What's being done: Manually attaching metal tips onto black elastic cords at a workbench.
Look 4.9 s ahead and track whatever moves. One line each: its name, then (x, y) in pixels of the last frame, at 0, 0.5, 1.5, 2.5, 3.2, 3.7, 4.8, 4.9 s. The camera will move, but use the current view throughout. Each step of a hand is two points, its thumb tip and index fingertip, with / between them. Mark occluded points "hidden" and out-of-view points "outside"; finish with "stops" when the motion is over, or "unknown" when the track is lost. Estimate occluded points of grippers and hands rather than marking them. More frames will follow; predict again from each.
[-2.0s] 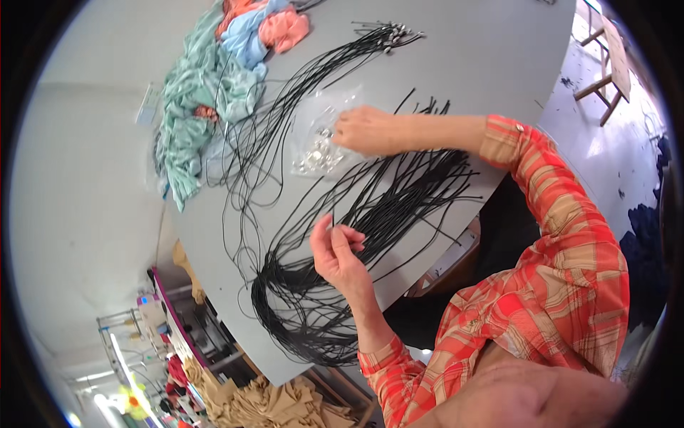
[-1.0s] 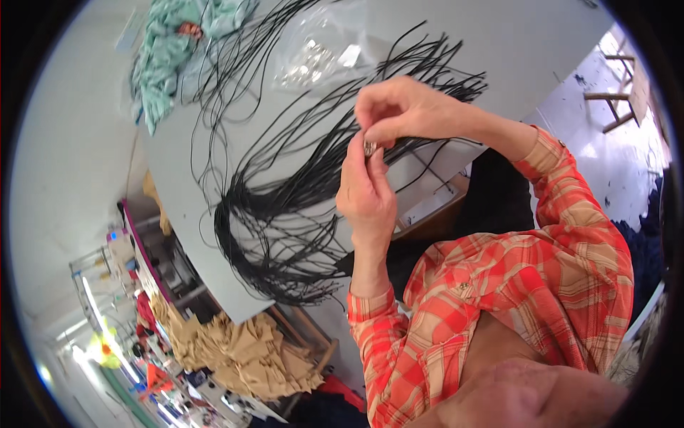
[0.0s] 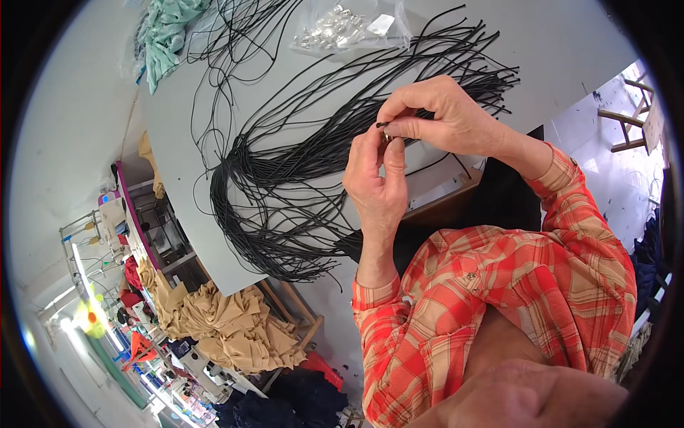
silver metal cord stopper: (387, 134) (380, 145) (366, 152) (385, 163) (383, 158) hidden (349, 160) (347, 160)
black elastic cord: (383, 124) (370, 146) (375, 148) (393, 156) (390, 154) hidden (363, 151) (362, 152)
left hand: (397, 140)/(383, 122) (390, 146)/(385, 130) (357, 160)/(377, 140) (387, 168)/(387, 152) (380, 167)/(376, 154) (382, 161)/(376, 150) (359, 166)/(351, 137) (356, 167)/(351, 139)
right hand: (393, 129)/(386, 122) (390, 142)/(376, 136) (408, 150)/(409, 143) (409, 150)/(403, 148) (394, 158)/(389, 153) (386, 156)/(387, 147) (403, 123)/(386, 123) (403, 128)/(389, 129)

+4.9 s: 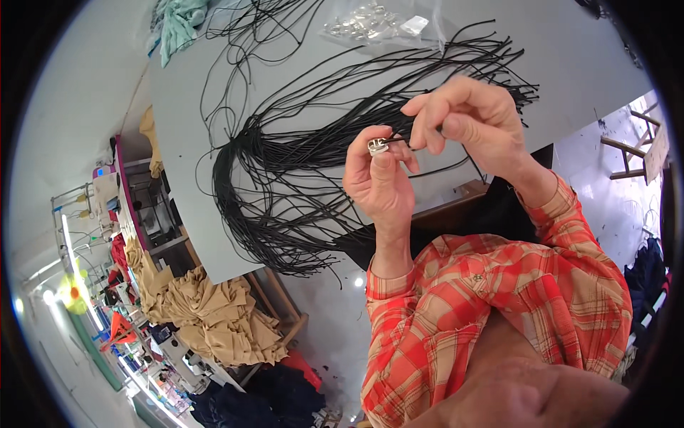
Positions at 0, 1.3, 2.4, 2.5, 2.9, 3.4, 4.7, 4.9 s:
silver metal cord stopper: (377, 146) (346, 154) (376, 150) (377, 150) (382, 156) hidden (391, 131) (398, 118)
black elastic cord: (398, 138) (375, 136) (387, 148) (388, 149) hidden hidden (358, 142) (350, 150)
left hand: (387, 153)/(383, 126) (353, 161)/(347, 132) (382, 155)/(383, 139) (384, 154)/(386, 141) (391, 157)/(394, 148) (393, 153)/(393, 141) (319, 159)/(304, 147) (296, 166)/(287, 158)
right hand: (448, 117)/(430, 119) (416, 119)/(406, 109) (397, 138)/(389, 131) (397, 138)/(390, 131) (401, 146)/(389, 144) (397, 143)/(386, 140) (399, 142)/(394, 125) (403, 134)/(403, 117)

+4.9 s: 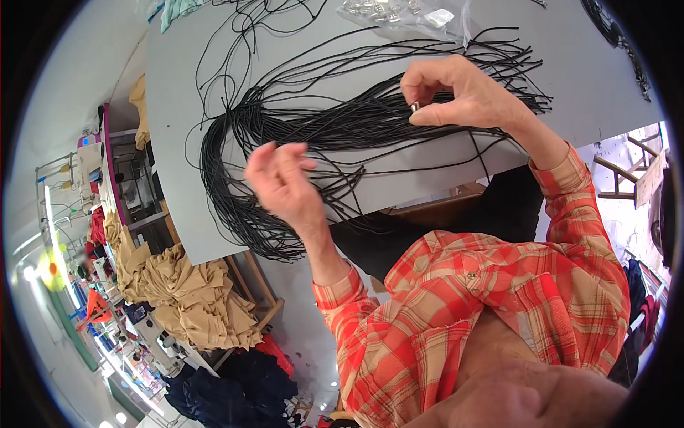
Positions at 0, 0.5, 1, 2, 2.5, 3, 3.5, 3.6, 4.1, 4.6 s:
silver metal cord stopper: (415, 107) (409, 113) (407, 112) (351, 18) hidden hidden hidden hidden hidden hidden
black elastic cord: (358, 134) (397, 115) (388, 118) (296, 20) (526, 33) (644, 119) outside outside outside outside
left hand: (295, 145)/(287, 135) (389, 125)/(389, 115) (369, 128)/(369, 120) (274, 105)/(271, 100) (265, 108)/(259, 101) (444, 74)/(425, 39) (335, 48)/(360, 65) (218, 40)/(234, 54) outside outside
right hand: (418, 124)/(420, 107) (413, 128)/(408, 109) (415, 125)/(409, 111) (372, 9)/(333, 11) unknown

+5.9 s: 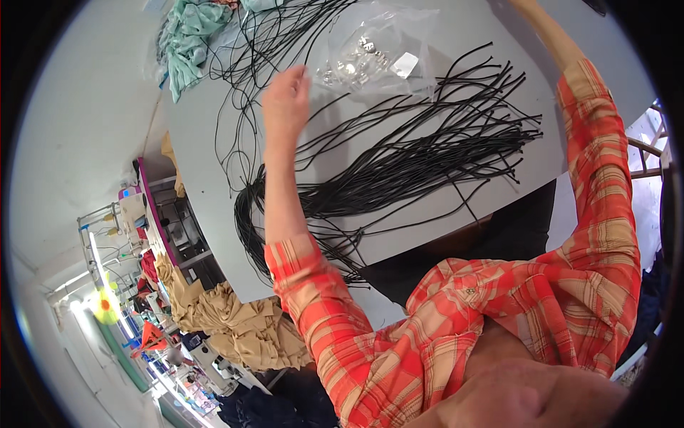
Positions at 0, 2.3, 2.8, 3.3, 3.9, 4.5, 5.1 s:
silver metal cord stopper: hidden hidden hidden hidden (429, 128) (429, 208) (415, 206)
black elastic cord: hidden hidden (413, 132) (414, 138) (390, 138) (405, 187) (401, 202)
left hand: (306, 79)/(298, 64) (283, 160)/(261, 148) (403, 150)/(418, 152) (406, 151)/(417, 151) (412, 163)/(401, 139) (438, 209)/(425, 192) (420, 207)/(408, 194)

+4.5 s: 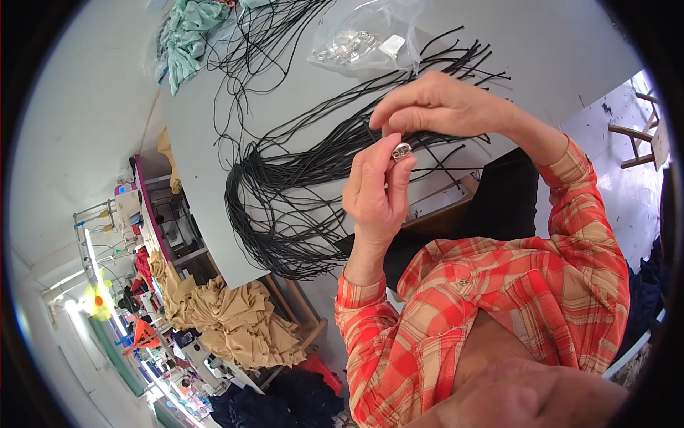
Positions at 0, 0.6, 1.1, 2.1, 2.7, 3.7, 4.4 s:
silver metal cord stopper: (401, 151) (389, 157) (346, 155) (345, 155) (342, 142) hidden (358, 161)
black elastic cord: (376, 133) (375, 151) (373, 164) (388, 110) (376, 126) (362, 152) (371, 155)
left hand: (410, 153)/(395, 135) (394, 157)/(382, 145) (342, 158)/(342, 142) (345, 158)/(338, 139) (339, 149)/(336, 132) (388, 150)/(391, 139) (353, 168)/(366, 150)
right hand: (394, 124)/(379, 121) (371, 135)/(366, 142) (382, 188)/(370, 164) (387, 130)/(383, 129) (386, 130)/(378, 123) (378, 145)/(373, 147) (397, 145)/(390, 141)

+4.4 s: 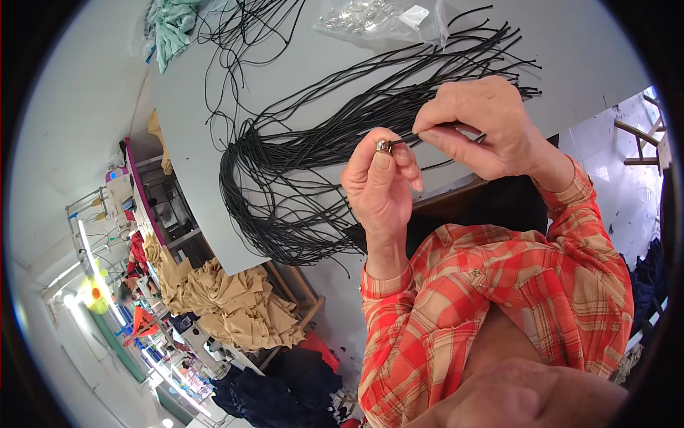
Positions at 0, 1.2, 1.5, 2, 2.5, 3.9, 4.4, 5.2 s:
silver metal cord stopper: (383, 146) (397, 146) (386, 135) (374, 172) (383, 167) (393, 145) (399, 129) (406, 102)
black elastic cord: (400, 140) (414, 149) (398, 129) (393, 156) (396, 161) (401, 140) (392, 159) (387, 151)
left hand: (377, 154)/(392, 133) (407, 151)/(392, 129) (384, 144)/(387, 125) (368, 182)/(388, 160) (379, 175)/(395, 158) (381, 147)/(392, 142) (338, 163)/(362, 164) (358, 179)/(372, 173)
right hand: (432, 131)/(427, 127) (401, 144)/(394, 132) (408, 120)/(403, 108) (427, 122)/(412, 105) (413, 147)/(415, 136) (408, 155)/(387, 135) (409, 146)/(390, 125) (414, 120)/(402, 98)

